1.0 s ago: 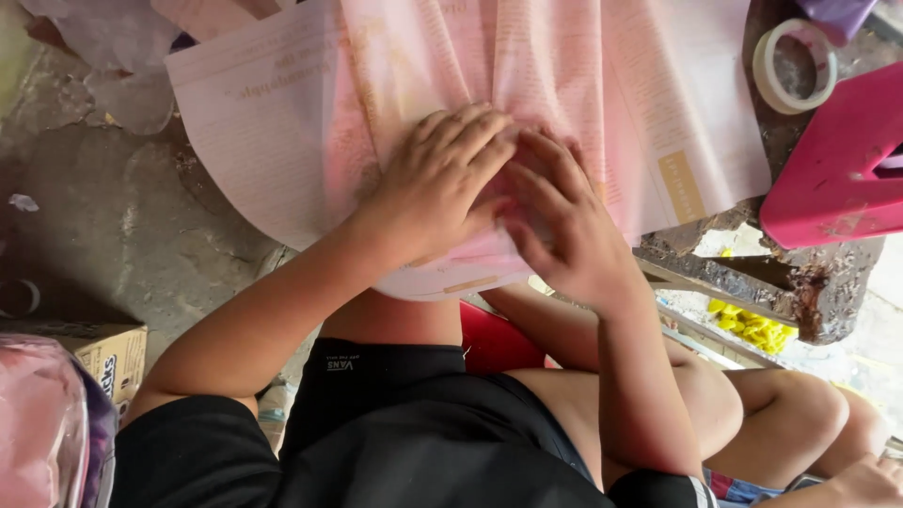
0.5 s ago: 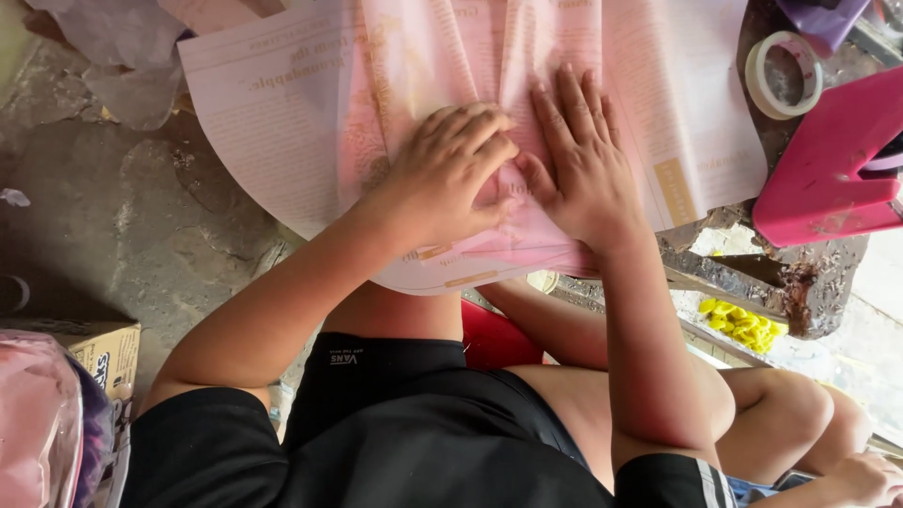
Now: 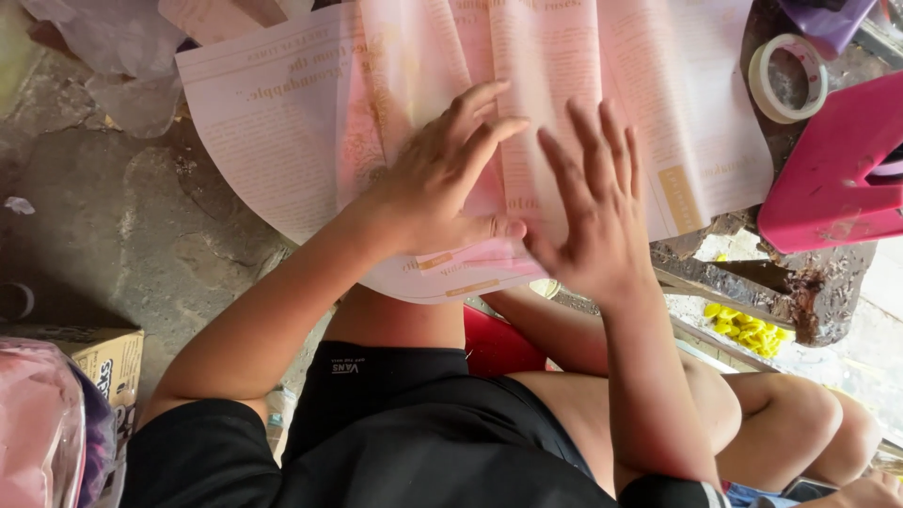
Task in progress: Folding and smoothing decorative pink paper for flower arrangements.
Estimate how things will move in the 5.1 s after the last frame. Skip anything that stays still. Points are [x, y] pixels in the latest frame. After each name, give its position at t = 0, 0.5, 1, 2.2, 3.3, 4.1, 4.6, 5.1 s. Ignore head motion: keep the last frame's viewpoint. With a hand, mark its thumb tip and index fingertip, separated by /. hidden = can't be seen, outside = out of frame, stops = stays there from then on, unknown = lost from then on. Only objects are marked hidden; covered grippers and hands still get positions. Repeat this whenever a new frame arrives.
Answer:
pink printed wrapping paper sheets: [494, 130] [494, 130] [505, 130] [491, 147] [487, 150] [490, 136] stops
left hand: [526, 217]/[524, 130] [461, 197]/[473, 171] [557, 167]/[572, 104] [470, 229]/[470, 169] [457, 230]/[468, 168] [491, 187]/[460, 145] [486, 201]/[472, 140] [486, 197]/[470, 141]
right hand: [504, 229]/[546, 122] [710, 222]/[734, 203] [641, 215]/[679, 183] [554, 217]/[525, 204] [505, 207]/[502, 187] [513, 184]/[509, 166] [526, 184]/[518, 162] [504, 191]/[497, 168]

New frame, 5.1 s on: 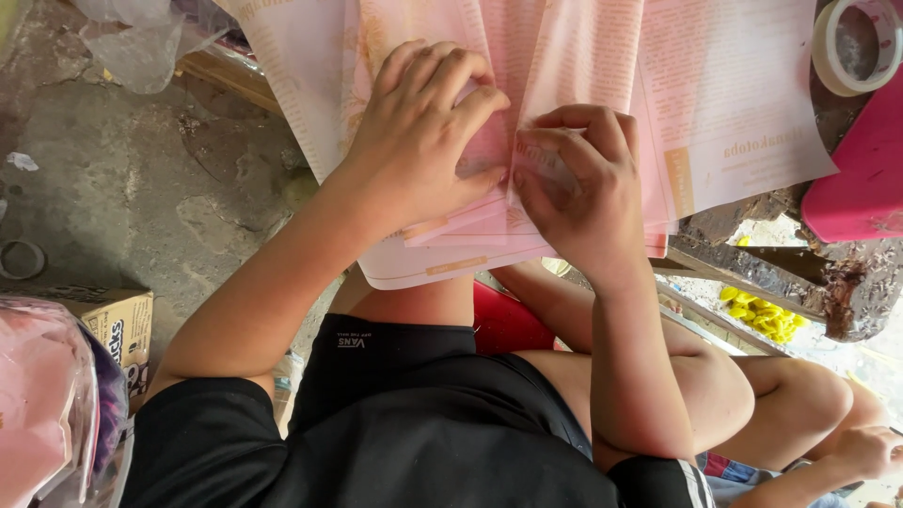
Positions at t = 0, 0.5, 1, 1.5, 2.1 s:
left hand: [506, 173]/[491, 108] [506, 175]/[493, 109] [499, 184]/[494, 114] [508, 176]/[502, 108] [527, 167]/[522, 56]
right hand: [527, 167]/[522, 141] [496, 186]/[524, 136] [513, 182]/[526, 138] [502, 186]/[522, 138] [516, 183]/[545, 119]

